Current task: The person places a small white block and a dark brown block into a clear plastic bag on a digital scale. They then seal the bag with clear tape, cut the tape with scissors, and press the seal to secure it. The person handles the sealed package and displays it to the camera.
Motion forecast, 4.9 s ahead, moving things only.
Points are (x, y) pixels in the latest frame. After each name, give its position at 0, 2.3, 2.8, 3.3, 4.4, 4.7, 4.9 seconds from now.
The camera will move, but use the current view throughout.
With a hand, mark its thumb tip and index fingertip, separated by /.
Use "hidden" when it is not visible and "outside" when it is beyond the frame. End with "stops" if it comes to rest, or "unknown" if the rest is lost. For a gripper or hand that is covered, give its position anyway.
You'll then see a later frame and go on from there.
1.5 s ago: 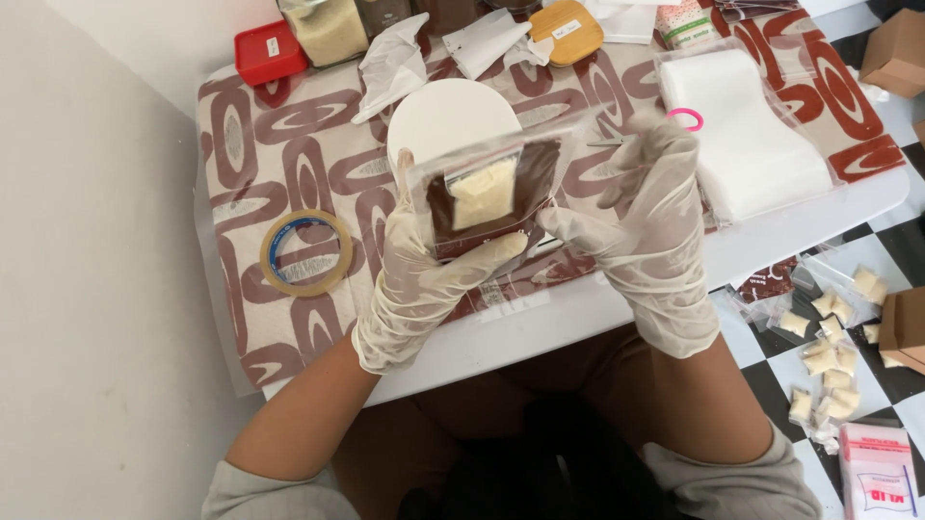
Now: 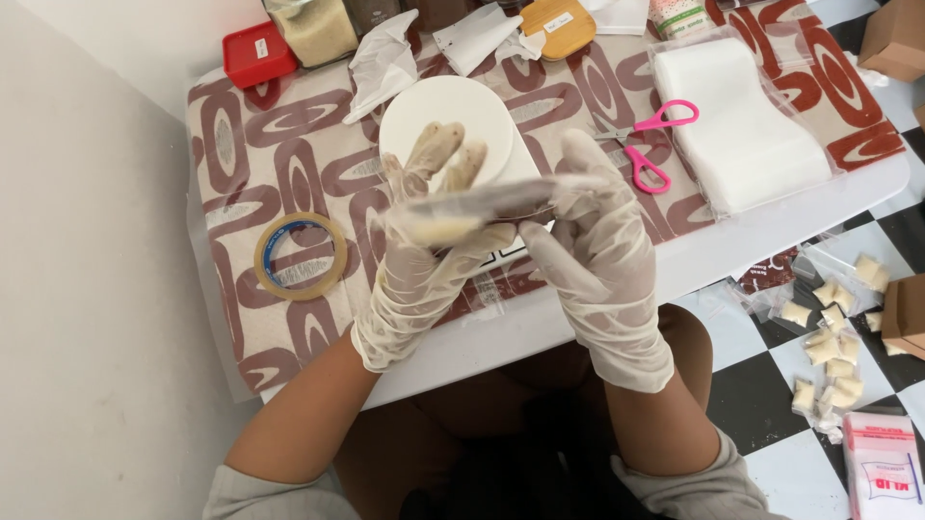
clear bag with brown Sawah Roastery pouch and white sachet: (484, 211) (520, 256) (520, 256) (520, 256) (542, 227) (519, 206) (501, 188)
left hand: (498, 214)/(482, 147) (368, 196)/(440, 138) (266, 210)/(364, 102) (506, 379)/(522, 270) (463, 219)/(372, 101) (458, 210)/(523, 230) (445, 185)/(510, 219)
right hand: (535, 227)/(579, 159) (566, 211)/(580, 182) (574, 202)/(539, 185) (537, 251)/(534, 263) (528, 270)/(630, 181) (539, 262)/(626, 164) (646, 225)/(628, 247)

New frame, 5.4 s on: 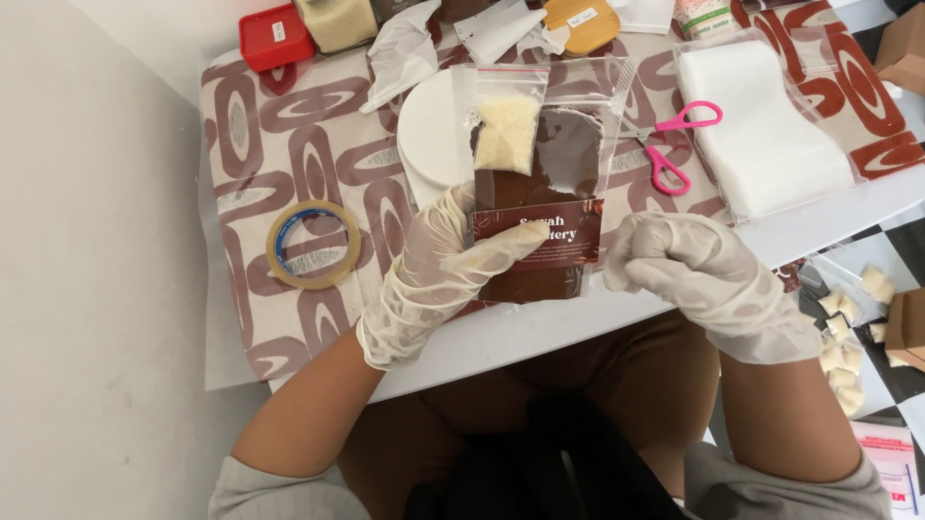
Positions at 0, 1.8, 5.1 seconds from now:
clear bag with brown Sawah Roastery pouch and white sachet: (539, 195) (527, 233) (567, 246)
left hand: (481, 188)/(547, 218) (521, 256)/(470, 197) (419, 125)/(462, 88)
right hand: (632, 266)/(655, 285) (582, 243)/(706, 113) (612, 234)/(642, 216)

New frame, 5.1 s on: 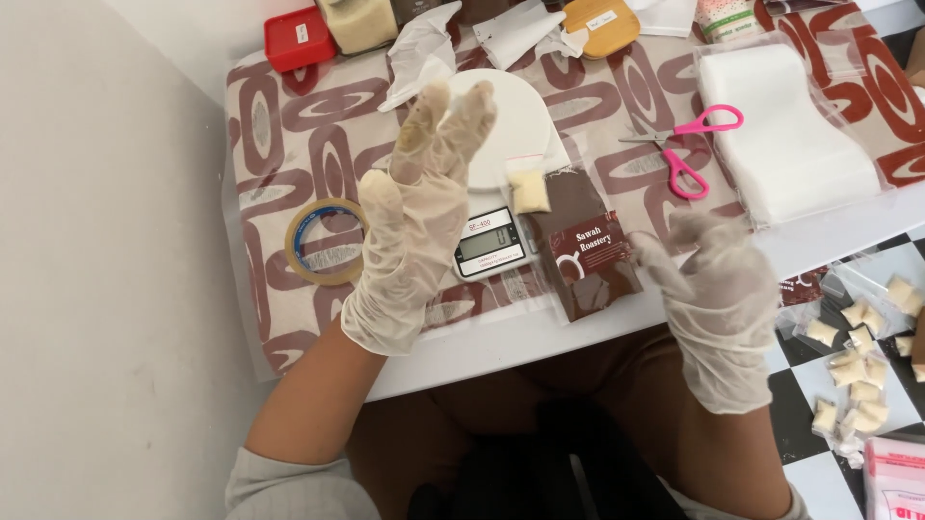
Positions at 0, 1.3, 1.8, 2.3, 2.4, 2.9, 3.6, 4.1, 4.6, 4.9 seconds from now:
clear bag with brown Sawah Roastery pouch and white sachet: (578, 238) (578, 238) (578, 238) (578, 238) (578, 238) (596, 248) (593, 260) (595, 259) (596, 268) (591, 278)
left hand: (434, 126)/(477, 91) (511, 203)/(467, 112) (542, 248)/(475, 119) (471, 294)/(444, 296) (480, 302)/(450, 291) (502, 303)/(453, 261) (544, 322)/(492, 259) (546, 325)/(499, 260) (546, 300)/(491, 245) (556, 298)/(471, 238)
right hand: (625, 238)/(656, 220) (528, 161)/(536, 180) (619, 203)/(593, 215) (663, 166)/(679, 168) (595, 222)/(643, 242) (572, 269)/(617, 237) (573, 297)/(596, 261) (562, 291)/(603, 237) (561, 300)/(603, 241) (554, 312)/(610, 258)

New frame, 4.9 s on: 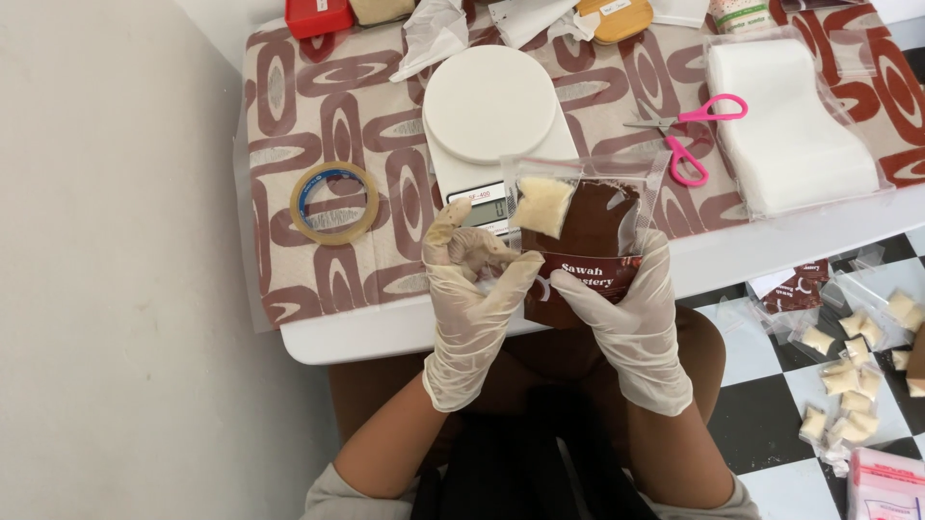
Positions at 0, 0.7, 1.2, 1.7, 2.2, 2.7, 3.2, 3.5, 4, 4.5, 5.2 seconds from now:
clear bag with brown Sawah Roastery pouch and white sachet: (582, 241) (605, 248) (611, 261) (636, 251) (606, 263) (608, 268) (603, 272) (604, 272) (589, 260) (555, 229) (555, 234)
left hand: (548, 264)/(470, 200) (517, 260)/(489, 213) (535, 273)/(490, 202) (500, 298)/(410, 189) (548, 293)/(477, 240) (542, 276)/(483, 284) (536, 271)/(496, 294) (549, 285)/(527, 273) (547, 283)/(524, 258) (395, 224)/(419, 213) (393, 334)/(459, 261)
right hand: (547, 283)/(605, 232) (568, 286)/(614, 218) (564, 300)/(618, 222) (608, 283)/(643, 229) (568, 300)/(604, 218) (554, 310)/(617, 224) (590, 291)/(617, 221) (552, 312)/(610, 223) (544, 292)/(594, 216) (577, 245)/(598, 222) (516, 291)/(533, 243)

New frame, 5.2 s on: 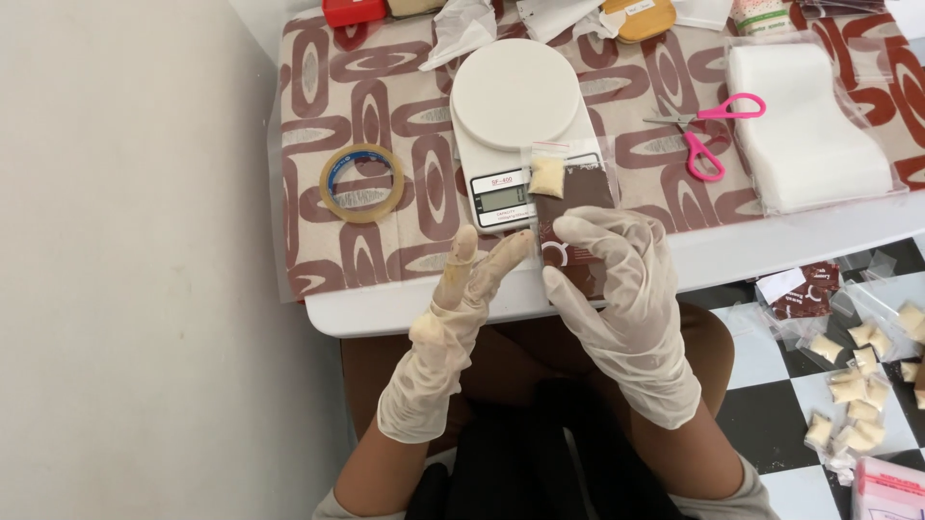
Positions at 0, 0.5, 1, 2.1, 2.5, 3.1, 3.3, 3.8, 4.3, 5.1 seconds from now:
small piece of clear tape: hidden (537, 238) hidden (513, 115) (517, 119) (520, 120) (520, 121) (524, 121) (522, 116) (524, 131)
left hand: (426, 299)/(490, 235) (529, 328)/(535, 239) (526, 259)/(511, 211) (529, 119)/(500, 111) (520, 127)/(507, 118) (526, 127)/(505, 120) (532, 137)/(511, 126) (555, 153)/(525, 140) (544, 136)/(513, 125) (507, 127)/(528, 127)
right hand: (541, 268)/(561, 221) (536, 242)/(545, 225) (593, 143)/(595, 140) (528, 114)/(513, 124) (561, 90)/(537, 108) (567, 70)/(561, 63) (518, 118)/(531, 105) (539, 110)/(541, 102) (538, 115)/(555, 91) (541, 131)/(525, 128)

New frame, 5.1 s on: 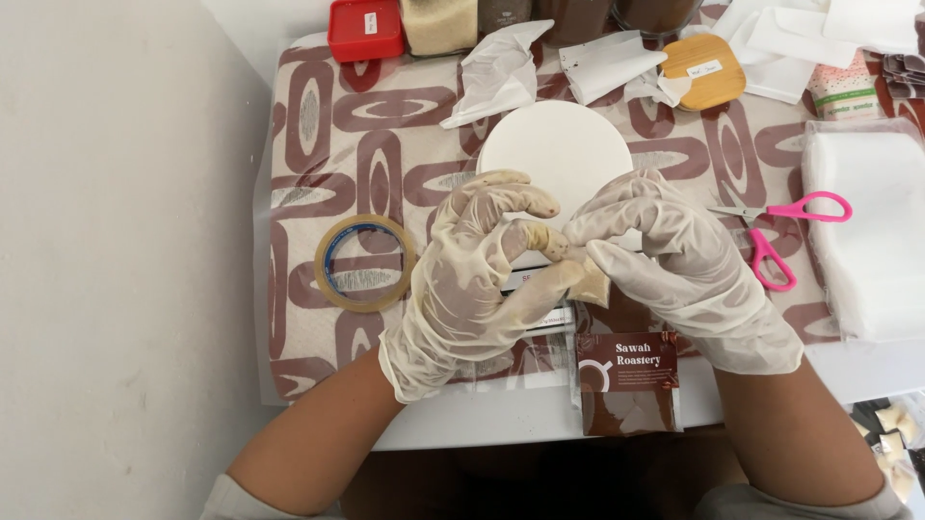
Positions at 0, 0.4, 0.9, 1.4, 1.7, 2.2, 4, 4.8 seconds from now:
small piece of clear tape: (572, 247) (575, 249) (572, 246) (572, 256) (578, 252) (579, 256) (589, 214) (568, 265)
left hand: (551, 238)/(584, 258) (583, 265)/(568, 252) (584, 252)/(553, 252) (576, 287)/(555, 225) (557, 290)/(548, 239) (582, 267)/(567, 252) (525, 232)/(549, 263) (585, 310)/(574, 297)
right hand: (592, 245)/(572, 236) (599, 256)/(599, 224) (597, 252)/(593, 238) (588, 254)/(575, 259) (590, 248)/(593, 250) (592, 252)/(589, 249) (612, 206)/(560, 207) (568, 270)/(578, 247)

